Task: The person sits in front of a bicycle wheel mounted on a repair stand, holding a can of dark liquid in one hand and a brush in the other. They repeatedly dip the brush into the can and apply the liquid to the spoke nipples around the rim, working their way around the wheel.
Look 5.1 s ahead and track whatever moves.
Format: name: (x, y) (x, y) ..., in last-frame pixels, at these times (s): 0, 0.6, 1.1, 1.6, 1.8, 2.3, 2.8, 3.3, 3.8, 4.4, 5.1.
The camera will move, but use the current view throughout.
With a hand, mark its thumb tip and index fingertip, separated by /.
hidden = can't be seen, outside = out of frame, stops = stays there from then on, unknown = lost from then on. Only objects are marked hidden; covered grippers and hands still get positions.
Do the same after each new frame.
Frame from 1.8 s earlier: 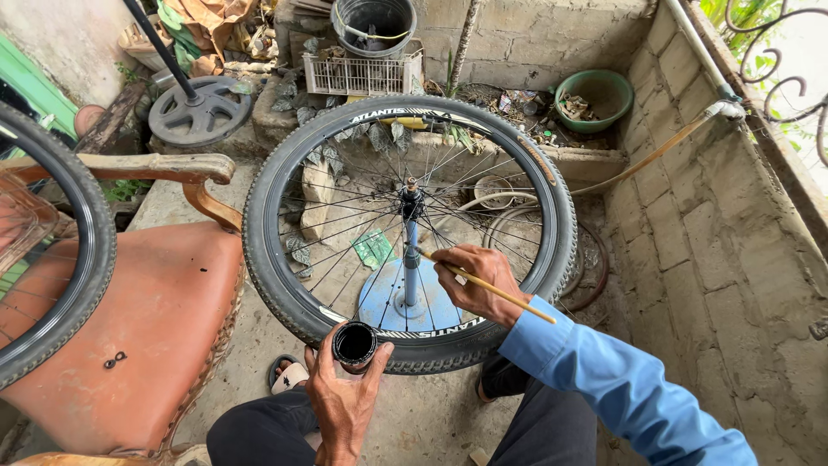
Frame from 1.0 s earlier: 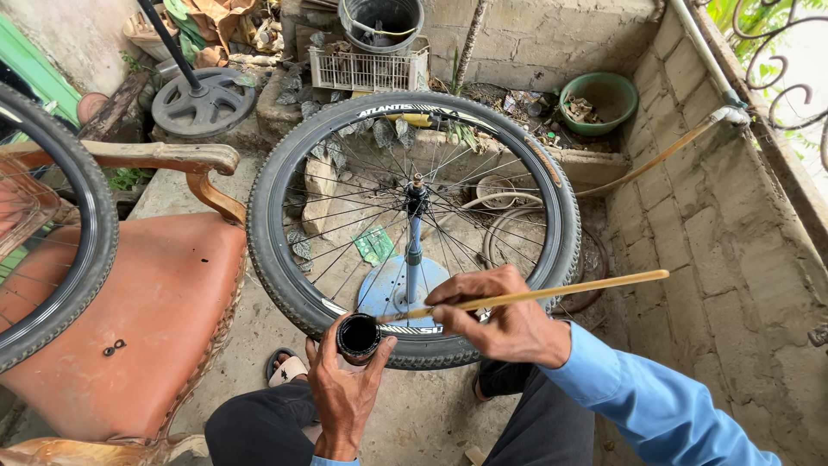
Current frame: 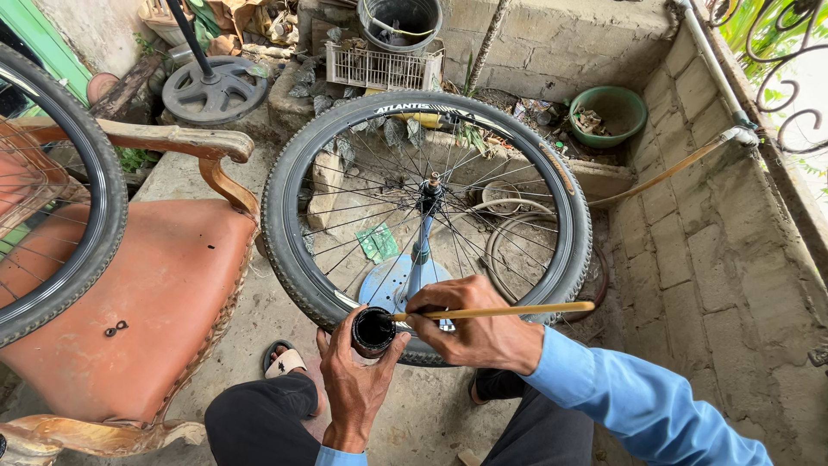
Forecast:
small can of black paint: (373, 331) (362, 332) stops
long wooden paintbrush: (486, 312) (534, 268) (500, 277) (504, 287) (511, 287) (509, 284) (511, 278) (514, 261) (508, 244) (508, 340) (509, 283)
left hand: (406, 339)/(366, 309) (394, 338)/(358, 314) stops
right hand: (415, 317)/(413, 316) (478, 259)/(476, 251) (452, 267)/(445, 264) (454, 292)/(446, 288) (462, 291)/(454, 286) (468, 293)/(458, 290) (464, 286)/(457, 286) (465, 260)/(457, 260) (458, 227)/(454, 219) (459, 331)/(451, 321) (467, 289)/(460, 293)

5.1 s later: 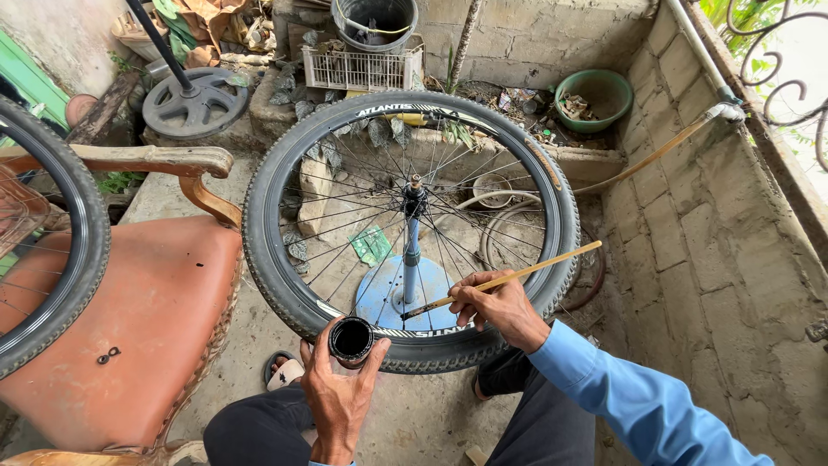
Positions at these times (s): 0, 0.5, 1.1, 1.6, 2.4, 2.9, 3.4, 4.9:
small can of black paint: (351, 342) (351, 342) (347, 343) (331, 339) (351, 345) (361, 344) (363, 343) (342, 342)
long wooden paintbrush: (502, 280) (490, 225) (495, 206) (494, 263) (526, 277) (480, 320) (470, 319) (501, 299)
left hand: (383, 344)/(344, 324) (382, 346)/(345, 325) (379, 345)/(340, 323) (366, 339)/(325, 320) (381, 349)/(343, 329) (394, 346)/(352, 322) (397, 346)/(356, 321) (375, 345)/(336, 324)
right hand: (460, 288)/(454, 294) (450, 238)/(446, 243) (443, 203)/(439, 199) (444, 255)/(440, 248) (459, 279)/(451, 276) (411, 334)/(407, 327) (406, 335)/(401, 327) (447, 312)/(440, 305)

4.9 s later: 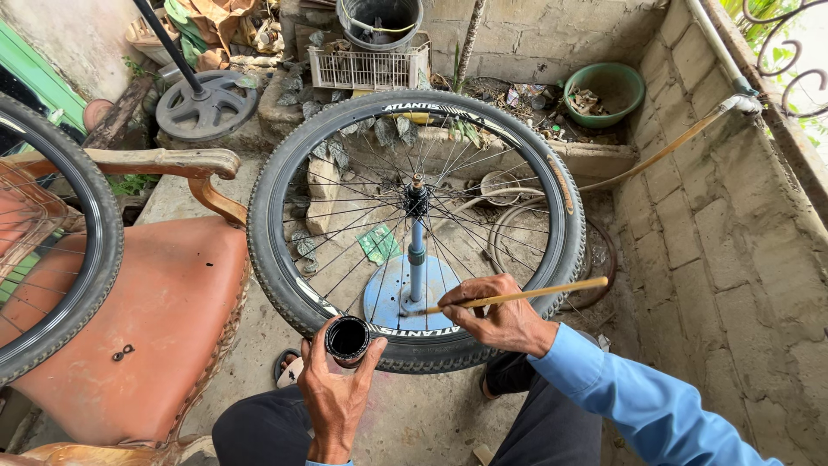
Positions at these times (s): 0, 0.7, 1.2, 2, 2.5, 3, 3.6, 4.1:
small can of black paint: (347, 340) (348, 341) (349, 342) (350, 341) (348, 340) (348, 338) (344, 340) (336, 359)
long wooden paintbrush: (505, 298) (497, 278) (493, 266) (476, 275) (468, 265) (484, 302) (527, 330) (541, 399)
right hand: (450, 312)/(443, 304) (453, 277)/(444, 276) (450, 267)/(441, 265) (429, 267)/(426, 257) (427, 259)/(427, 253) (436, 293)/(431, 287) (467, 317)/(460, 305) (502, 376)/(499, 359)

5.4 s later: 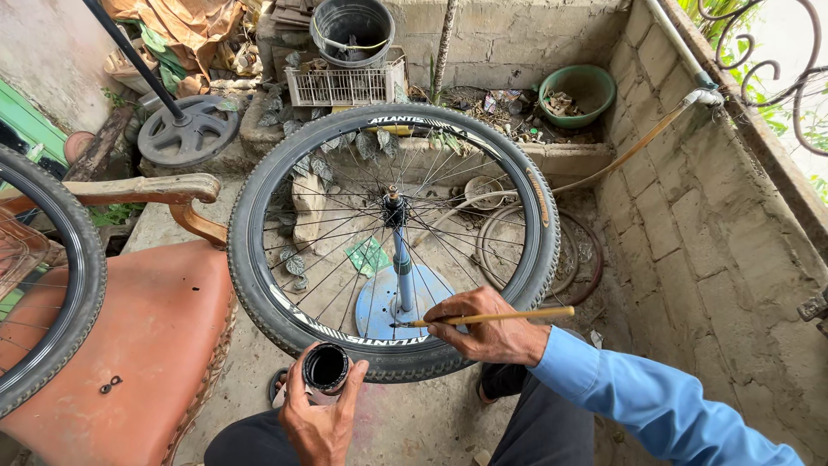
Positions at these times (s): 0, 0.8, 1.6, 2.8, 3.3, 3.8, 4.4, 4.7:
long wooden paintbrush: (481, 318) (485, 304) (402, 266) (483, 263) (475, 285) (483, 263) (472, 258) (475, 286)
right hand: (433, 330)/(427, 322) (439, 326)/(431, 321) (389, 307)/(400, 312) (440, 280)/(432, 279) (436, 303)/(429, 304) (434, 272)/(425, 270) (427, 256)/(423, 252) (423, 292)/(415, 290)

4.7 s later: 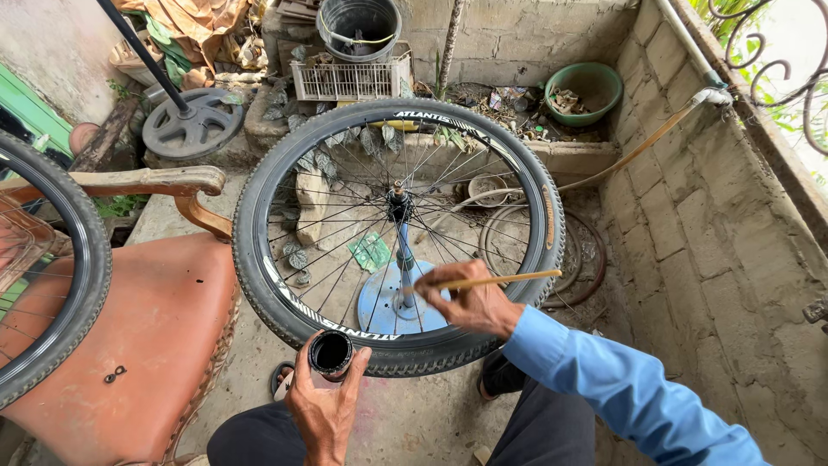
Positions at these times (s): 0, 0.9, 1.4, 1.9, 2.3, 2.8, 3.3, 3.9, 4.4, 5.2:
small can of black paint: (330, 355) (325, 352) (324, 352) (333, 356) (363, 353) (379, 349) (378, 349) (358, 354) stops
long wooden paintbrush: (479, 282) (468, 278) (468, 327) (527, 375) (538, 358) (489, 333) (520, 322) (504, 302) (494, 305) (492, 288)
left hand: (362, 353)/(329, 337) (357, 348)/(323, 336) (356, 348)/(319, 335) (365, 353)/(327, 337) (394, 354)/(353, 334) (411, 350)/(370, 326) (411, 350)/(369, 326) (392, 353)/(354, 331) stops
right hand: (427, 287)/(418, 286) (418, 272)/(414, 263) (418, 317)/(413, 300) (458, 348)/(454, 331) (441, 352)/(437, 348) (411, 345)/(407, 339) (434, 337)/(429, 336) (447, 313)/(443, 309) (443, 319)/(439, 316) (442, 305)/(436, 305)

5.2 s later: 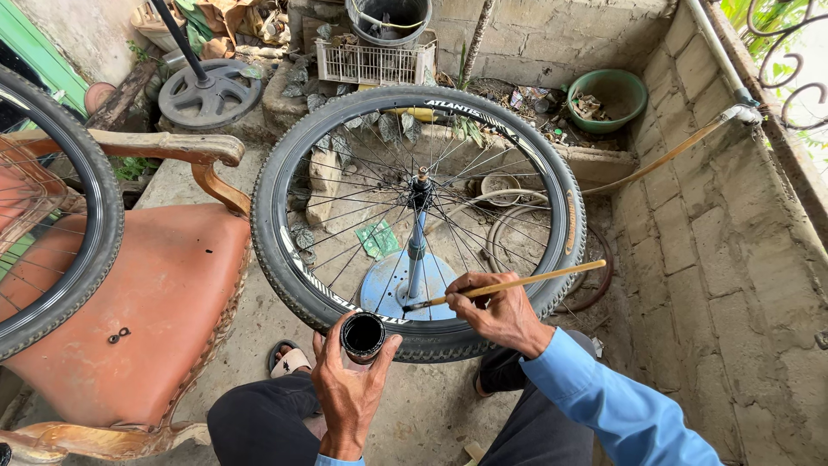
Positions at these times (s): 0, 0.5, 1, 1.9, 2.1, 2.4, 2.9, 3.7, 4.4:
long wooden paintbrush: (505, 285) (493, 279) (498, 299) (498, 264) (499, 270) (516, 273) (476, 306) (498, 260) (498, 254)
right hand: (453, 296)/(447, 296) (446, 279)/(444, 275) (450, 289)/(447, 289) (448, 262)/(449, 256) (450, 267)/(450, 260) (463, 270)/(459, 263) (437, 289)/(435, 281) (455, 249)/(454, 242) (452, 243)/(451, 241)

